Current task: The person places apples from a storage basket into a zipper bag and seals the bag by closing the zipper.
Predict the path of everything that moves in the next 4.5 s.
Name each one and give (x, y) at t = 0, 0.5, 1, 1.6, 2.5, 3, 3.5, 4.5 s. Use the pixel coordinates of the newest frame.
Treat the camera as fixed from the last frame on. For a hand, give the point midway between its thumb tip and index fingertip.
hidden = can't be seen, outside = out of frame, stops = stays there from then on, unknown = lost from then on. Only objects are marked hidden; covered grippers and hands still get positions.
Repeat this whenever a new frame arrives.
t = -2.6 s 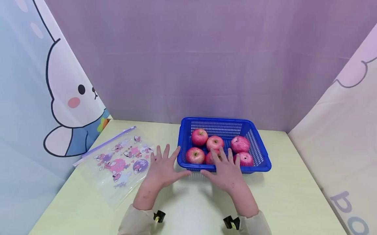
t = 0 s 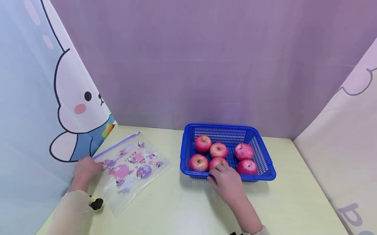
cartoon-printed zipper bag: (128, 168) (128, 169) (129, 168) (128, 167) (129, 166) (129, 163) (130, 153) (137, 153)
left hand: (94, 166) (91, 161) (98, 150) (106, 144) (108, 141) (108, 132) (108, 125) (129, 128)

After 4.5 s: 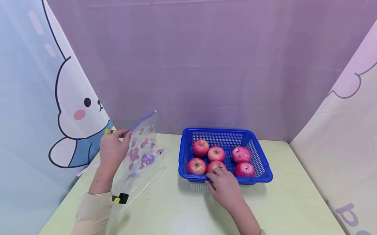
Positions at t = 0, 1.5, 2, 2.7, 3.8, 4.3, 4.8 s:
cartoon-printed zipper bag: (137, 157) (156, 161) (163, 155) (164, 154) (167, 156) stops
left hand: (129, 132) (156, 150) (162, 156) (169, 160) (176, 164) (178, 166) (182, 167)
right hand: (205, 180) (206, 181) (205, 180) (204, 179) (198, 141) (192, 143) (188, 147)

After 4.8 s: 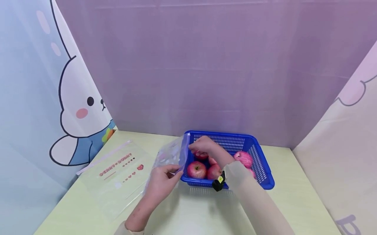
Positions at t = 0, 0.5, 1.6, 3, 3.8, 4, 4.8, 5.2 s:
cartoon-printed zipper bag: (168, 160) (167, 161) (161, 171) (161, 171) (161, 166) (162, 166) (166, 162) (167, 161)
left hand: (182, 170) (182, 172) (170, 150) (171, 153) (159, 145) stops
right hand: (189, 150) (187, 151) (179, 150) (184, 153) (192, 155) (193, 155) (202, 156) (200, 155)

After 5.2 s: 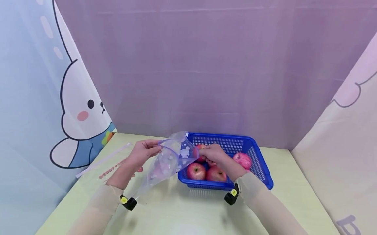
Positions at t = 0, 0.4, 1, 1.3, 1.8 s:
right hand: (200, 157) (198, 156) (198, 151) (205, 145) unknown

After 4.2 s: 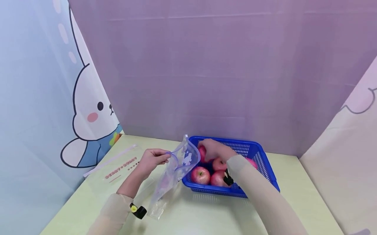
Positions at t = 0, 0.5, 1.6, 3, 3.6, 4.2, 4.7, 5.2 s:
cartoon-printed zipper bag: (173, 172) (172, 172) (173, 172) (170, 176) (167, 177) stops
red apple: (204, 154) (205, 145) (200, 145) (190, 154) (187, 156) (185, 158) (185, 163) (181, 163)
right hand: (200, 155) (202, 144) (197, 144) (187, 154) (184, 157) (182, 154) (186, 150) (185, 153)

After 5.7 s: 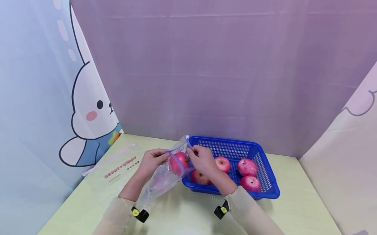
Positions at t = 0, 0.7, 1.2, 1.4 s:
cartoon-printed zipper bag: (166, 174) (168, 171) (168, 167) hidden
red apple: (179, 164) (163, 177) (168, 174) hidden
left hand: (168, 154) (167, 151) (161, 141) unknown
right hand: (187, 153) (193, 155) (206, 152) unknown

